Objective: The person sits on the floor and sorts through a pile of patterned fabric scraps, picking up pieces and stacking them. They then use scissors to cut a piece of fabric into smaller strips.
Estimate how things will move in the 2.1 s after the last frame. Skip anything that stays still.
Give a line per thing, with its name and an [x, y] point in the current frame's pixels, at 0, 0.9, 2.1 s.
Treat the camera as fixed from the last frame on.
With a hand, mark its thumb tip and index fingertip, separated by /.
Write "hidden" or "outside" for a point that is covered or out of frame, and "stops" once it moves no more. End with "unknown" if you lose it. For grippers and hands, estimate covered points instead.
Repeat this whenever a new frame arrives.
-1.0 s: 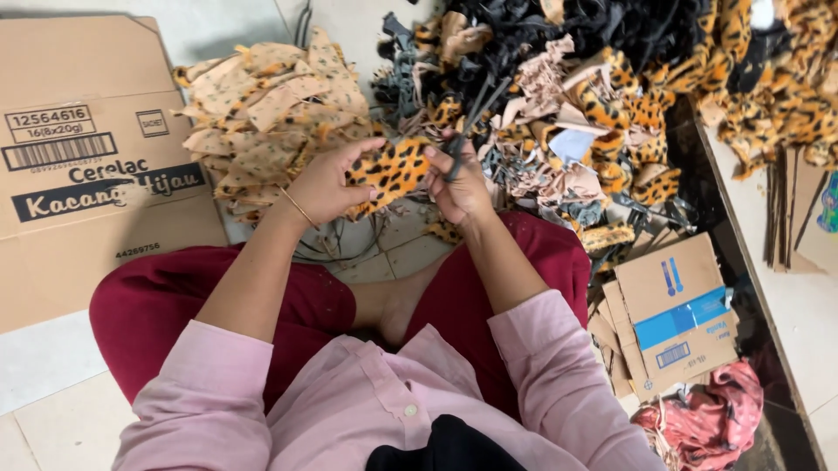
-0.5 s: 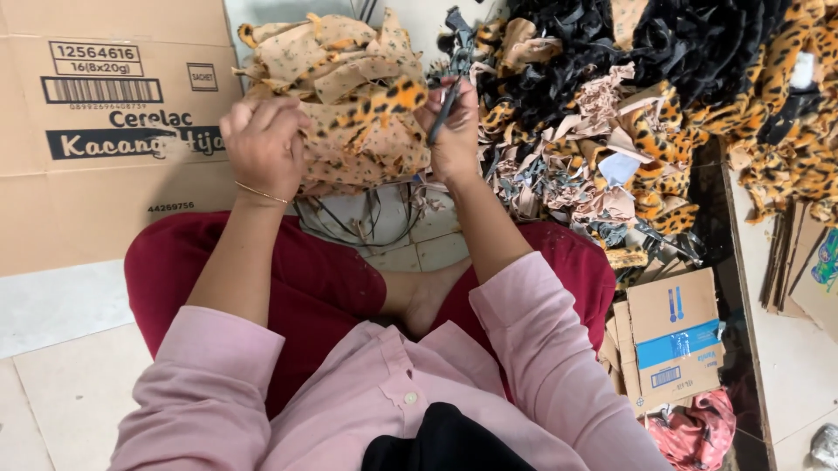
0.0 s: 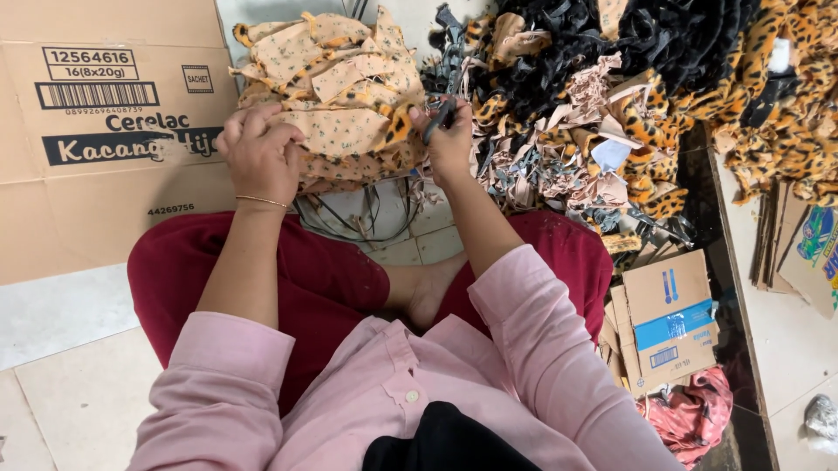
dark-handled scissors: [444, 113] [472, 135] [527, 121]
left hand: [288, 140]/[297, 143] [286, 157]/[292, 155] [403, 161]/[414, 149]
right hand: [411, 110]/[442, 102] [438, 134]/[456, 130] [499, 132]/[507, 128]

